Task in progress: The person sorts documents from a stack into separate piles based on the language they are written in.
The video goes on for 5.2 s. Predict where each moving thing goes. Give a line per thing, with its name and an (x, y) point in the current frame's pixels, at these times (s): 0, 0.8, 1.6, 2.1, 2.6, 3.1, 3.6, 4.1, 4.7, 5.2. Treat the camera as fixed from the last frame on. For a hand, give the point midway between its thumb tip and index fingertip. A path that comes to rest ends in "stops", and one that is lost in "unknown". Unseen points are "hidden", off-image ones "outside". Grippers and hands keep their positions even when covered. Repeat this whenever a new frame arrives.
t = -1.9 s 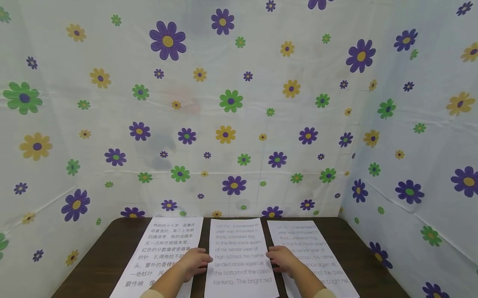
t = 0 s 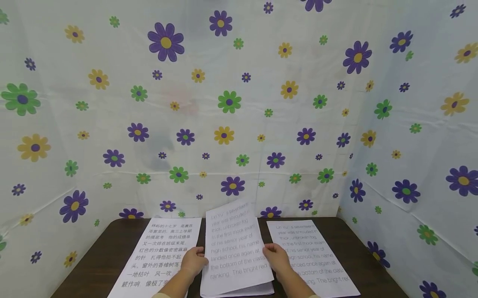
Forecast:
white sheet with English text: (235, 245) (232, 234) (241, 226) (261, 223) (277, 224) (293, 231) (300, 237) (306, 244) (308, 251) (307, 256)
left hand: (203, 259) (199, 245) (209, 236) (229, 234) (246, 234) (264, 237) (273, 245) (277, 252) (283, 265) (287, 270)
right hand: (264, 251) (261, 241) (274, 234) (293, 233) (311, 234) (327, 239) (335, 245) (340, 250) (340, 257) (342, 261)

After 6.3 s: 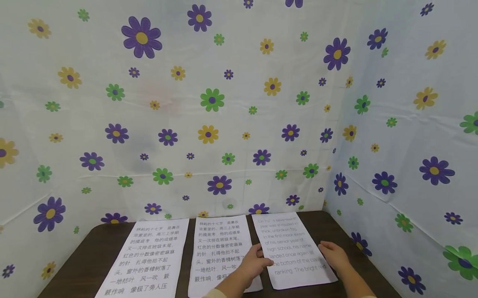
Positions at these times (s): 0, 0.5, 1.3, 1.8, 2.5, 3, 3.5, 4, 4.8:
white sheet with Chinese text: (223, 252) (223, 252) (223, 252) (223, 252) (223, 252) (223, 252) (223, 252) (222, 249) (223, 238)
left hand: (266, 256) (238, 244) (189, 234) (180, 243) (189, 256) (192, 259) (193, 260) (193, 251) (192, 246)
right hand: (322, 246) (301, 234) (268, 231) (258, 235) (252, 247) (251, 247) (252, 250) (252, 251) (253, 244)

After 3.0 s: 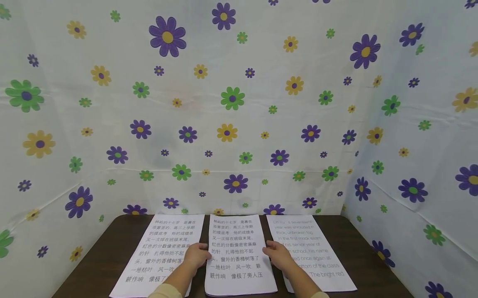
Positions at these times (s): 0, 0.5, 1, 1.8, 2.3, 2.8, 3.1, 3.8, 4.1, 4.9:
white sheet with Chinese text: (238, 250) (238, 250) (237, 248) (238, 237) (236, 233) (227, 229) (216, 227) (193, 225) (182, 228) (163, 239)
left hand: (207, 255) (207, 256) (208, 247) (207, 242) (203, 238) (192, 234) (182, 232) (156, 231) (145, 233) (124, 244)
right hand: (266, 248) (267, 250) (266, 252) (268, 245) (268, 238) (259, 233) (249, 231) (227, 232) (216, 234) (194, 247)

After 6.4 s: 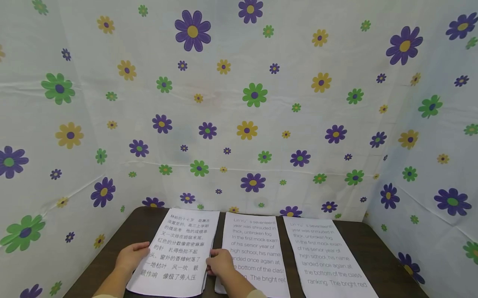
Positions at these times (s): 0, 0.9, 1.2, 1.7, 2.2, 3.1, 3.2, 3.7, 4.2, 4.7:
left hand: (146, 249) (148, 244) (160, 240) (191, 244) (210, 249) (221, 261) (222, 261) (222, 263) (223, 262) (223, 258)
right hand: (206, 259) (206, 251) (209, 246) (231, 245) (261, 249) (284, 263) (284, 263) (284, 266) (283, 266) (284, 262)

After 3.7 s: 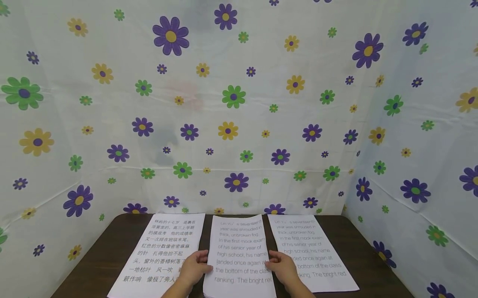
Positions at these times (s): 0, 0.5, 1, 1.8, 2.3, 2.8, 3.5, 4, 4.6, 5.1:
white sheet with English text: (238, 252) (238, 249) (239, 244) (239, 236) (240, 236) (244, 231) (262, 227) (278, 227) (296, 233) (307, 242)
left hand: (208, 263) (209, 263) (208, 258) (206, 253) (206, 250) (211, 244) (230, 241) (247, 240) (266, 244) (279, 252)
right hand: (268, 262) (268, 262) (269, 258) (270, 249) (271, 246) (277, 240) (296, 236) (312, 237) (330, 241) (342, 251)

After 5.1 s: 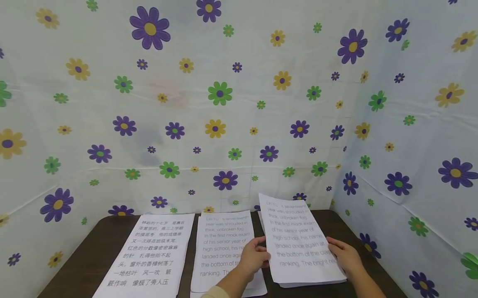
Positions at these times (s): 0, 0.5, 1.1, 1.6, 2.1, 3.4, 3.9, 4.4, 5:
white sheet with English text: (296, 238) (299, 245) stops
left hand: (269, 249) (272, 257) (272, 263) (274, 264) (277, 261) (221, 232) (194, 233) (192, 246) (195, 253)
right hand: (330, 245) (333, 251) (331, 252) (332, 251) (333, 249) (292, 228) (272, 229) (262, 237) (258, 246)

